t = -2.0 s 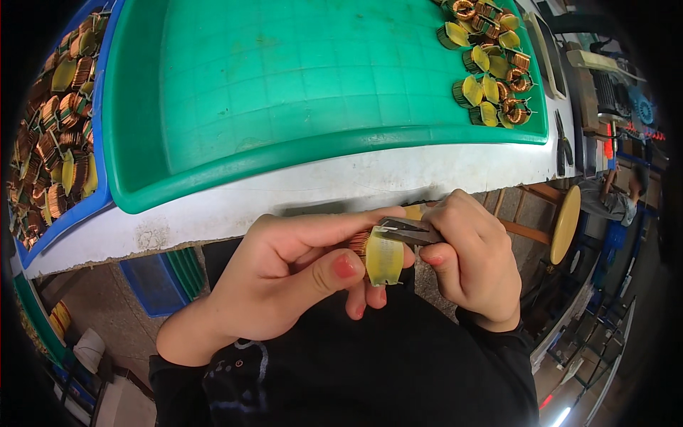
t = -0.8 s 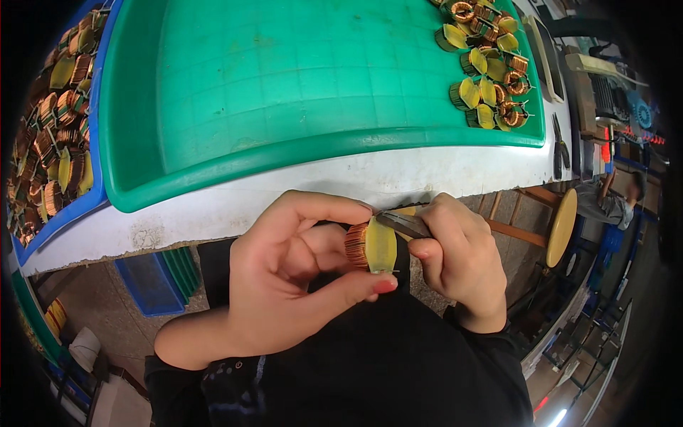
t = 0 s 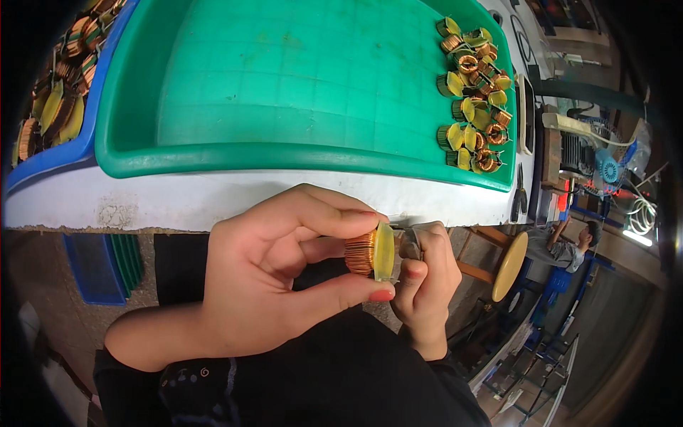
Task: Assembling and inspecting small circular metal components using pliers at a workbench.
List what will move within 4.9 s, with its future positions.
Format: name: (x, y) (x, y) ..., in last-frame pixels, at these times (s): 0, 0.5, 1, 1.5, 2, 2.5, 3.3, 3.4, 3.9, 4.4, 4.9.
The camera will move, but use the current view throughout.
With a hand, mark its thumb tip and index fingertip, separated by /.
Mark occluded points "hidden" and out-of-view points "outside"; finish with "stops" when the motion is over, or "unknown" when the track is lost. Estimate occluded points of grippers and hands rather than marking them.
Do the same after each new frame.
metal pliers with green grips: (409, 243) (403, 239) (420, 255) (433, 256) (412, 300) (421, 314) (404, 309) (405, 307) (474, 57) (427, 58) (411, 49)
copper coil with yellow base: (371, 253) (371, 255) (388, 273) (383, 269) (383, 275) (393, 296) (381, 288) (383, 287) (362, 274) (331, 292) (311, 281)
left hand: (365, 297)/(372, 219) (369, 307)/(370, 240) (379, 314)/(387, 255) (376, 317)/(373, 245) (378, 322)/(377, 255) (384, 335)/(383, 286) (373, 325)/(374, 277) (371, 325)/(374, 274) (359, 328)/(346, 232) (369, 346)/(389, 266) (355, 310)/(356, 296)
right hand: (390, 256)/(399, 243) (377, 249)/(394, 235) (393, 257)/(401, 237) (402, 263)/(401, 245) (390, 305)/(389, 269) (380, 319)/(398, 278) (381, 320)/(393, 274) (395, 325)/(398, 275) (468, 84)/(485, 87) (425, 87)/(458, 80) (420, 84)/(433, 75)

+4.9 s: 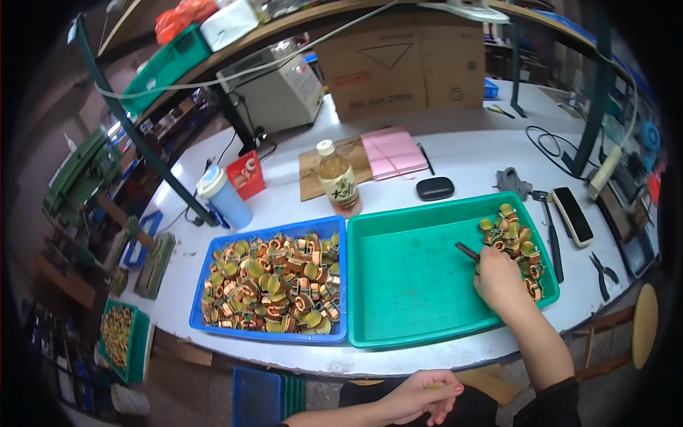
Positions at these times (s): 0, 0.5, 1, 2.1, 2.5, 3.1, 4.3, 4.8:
metal pliers with green grips: (472, 254) (480, 338) (469, 349) (480, 368) (473, 373) (476, 370) (475, 366) (466, 371)
copper coil with yellow base: (434, 389) (426, 376) (423, 383) (418, 367) (419, 377) (425, 377) (427, 365) (428, 367)
copper coil with yellow base: hidden (472, 354) (466, 370) (443, 366) (450, 377) (456, 375) (447, 367) (452, 372)
left hand: (457, 400)/(460, 396) (447, 377)/(448, 359) (447, 386)/(447, 356) (439, 387)/(433, 354) (446, 397)/(442, 365) (449, 390)/(447, 366) (433, 368)/(446, 355) (434, 369)/(453, 360)
right hand: (486, 271)/(490, 261) (467, 364)/(481, 351) (452, 381)/(468, 366) (475, 381)/(480, 370) (467, 384)/(477, 372) (470, 383)/(478, 372) (470, 375)/(480, 364) (459, 378)/(473, 364)

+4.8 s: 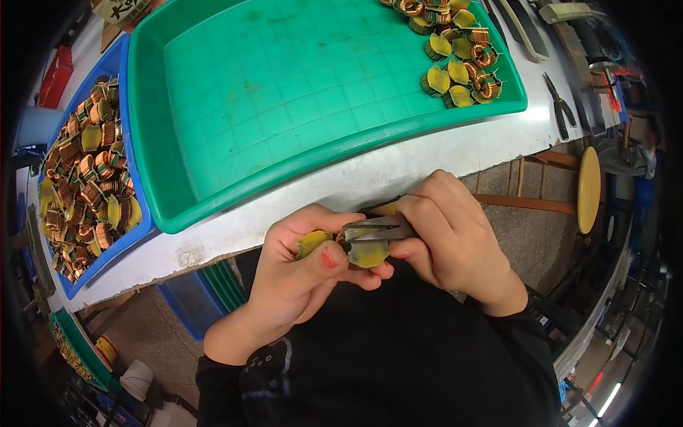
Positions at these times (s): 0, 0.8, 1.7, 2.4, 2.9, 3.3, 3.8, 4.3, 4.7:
metal pliers with green grips: (390, 227) (389, 219) (391, 238) (396, 254) (405, 214) (400, 229) (409, 235) (409, 220) (423, 211)
copper coil with yellow base: (313, 244) (313, 253) (310, 250) (311, 262) (303, 247) (307, 252) (310, 256) (313, 263) (323, 264)
copper coil with yellow base: (365, 246) (363, 232) (362, 229) (365, 244) (358, 245) (362, 254) (369, 261) (365, 243) (373, 237)
left hand: (325, 252)/(360, 213) (369, 260)/(347, 205) (370, 269)/(345, 217) (371, 283)/(351, 231) (326, 248)/(367, 223) (335, 253)/(378, 233) (342, 256)/(384, 242) (374, 280)/(362, 215) (389, 276)/(359, 208)
right hand: (381, 244)/(400, 211) (381, 226)/(407, 203) (382, 248)/(405, 218) (388, 254)/(420, 225) (402, 233)/(415, 215) (393, 245)/(405, 224) (397, 251)/(409, 230) (393, 234)/(410, 219) (395, 225)/(419, 203)

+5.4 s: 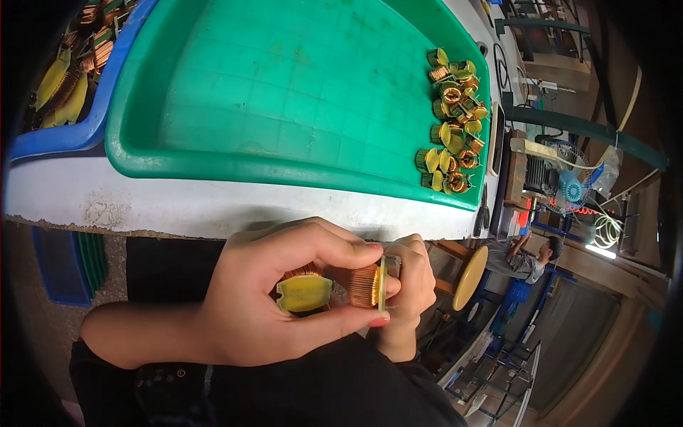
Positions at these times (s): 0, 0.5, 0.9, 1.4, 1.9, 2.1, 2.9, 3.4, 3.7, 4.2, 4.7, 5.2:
metal pliers with green grips: (393, 266) (401, 268) (392, 258) (393, 259) (412, 283) (400, 292) (430, 311) (401, 304) (469, 301) (458, 287) (448, 275) (420, 281)
copper coil with yellow base: (303, 291) (303, 286) (303, 283) (307, 285) (303, 275) (304, 279) (313, 293) (306, 289) (296, 286) (264, 324) hidden hidden
copper coil with yellow base: (368, 284) (366, 279) (365, 275) (366, 277) (370, 274) (369, 278) (380, 292) (368, 287) (366, 284) (399, 332) hidden hidden
right hand: (368, 271)/(379, 250) (383, 272)/(376, 252) (364, 262)/(376, 246) (363, 264)/(374, 244) (405, 293)/(381, 268) (378, 298)/(370, 272) (383, 297)/(383, 275) (362, 285)/(373, 274) (469, 330)/(418, 301) (497, 297)/(439, 287) (462, 293)/(416, 282) (433, 292)/(393, 276)

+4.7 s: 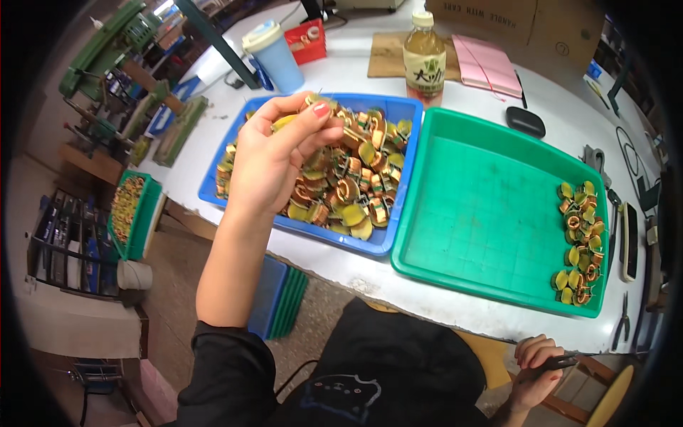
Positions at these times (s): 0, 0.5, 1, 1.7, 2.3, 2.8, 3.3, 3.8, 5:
metal pliers with green grips: (555, 364) (534, 366) (523, 368) (524, 380) (566, 361) (528, 367) (515, 356) stops
copper coil with yellow base: (284, 125) (334, 122) hidden hidden hidden hidden hidden hidden hidden
copper coil with yellow base: (559, 280) (559, 280) (559, 280) (559, 280) (579, 272) (495, 344) (488, 352) (485, 354) (491, 349)
left hand: (322, 115)/(317, 98) (351, 128)/(343, 111) (396, 144)/(393, 132) (544, 277)/(554, 260) (563, 301)/(584, 252) (480, 376)/(503, 314) (473, 378)/(498, 337) (470, 374)/(496, 339) (475, 369)/(500, 326)
right hand: (560, 377)/(533, 370) (538, 371)/(519, 364) (523, 372)/(512, 364) (529, 385)/(514, 375) (561, 378)/(536, 372) (519, 384)/(513, 372) (501, 366)/(518, 353) (497, 363)/(514, 353) (503, 359)/(518, 348)

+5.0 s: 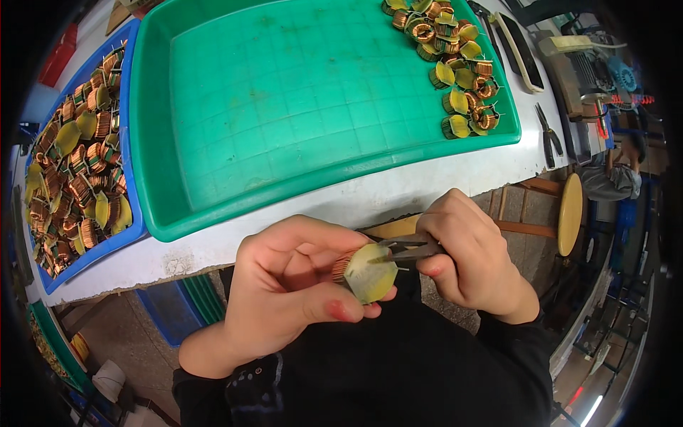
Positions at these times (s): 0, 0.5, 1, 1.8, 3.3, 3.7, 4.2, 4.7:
metal pliers with green grips: (416, 247) (405, 262) (403, 248) (423, 251) (447, 235) (415, 245) (408, 249) (404, 242)
copper coil with yellow base: (366, 272) (372, 283) (369, 269) (355, 244) (366, 272) (371, 274) (373, 278) (368, 270)
left hand: (359, 316)/(358, 233) (355, 310)/(375, 241) (377, 313)/(369, 228) (364, 292)/(343, 218) (366, 316)/(360, 225) (344, 278)/(380, 236) (343, 282)/(379, 240) (377, 308)/(339, 242)
right hand: (405, 261)/(420, 232) (391, 277)/(413, 243) (389, 263)/(416, 234) (406, 261)/(421, 235) (441, 266)/(440, 243) (409, 262)/(423, 245) (397, 265)/(420, 245) (389, 256)/(415, 236)

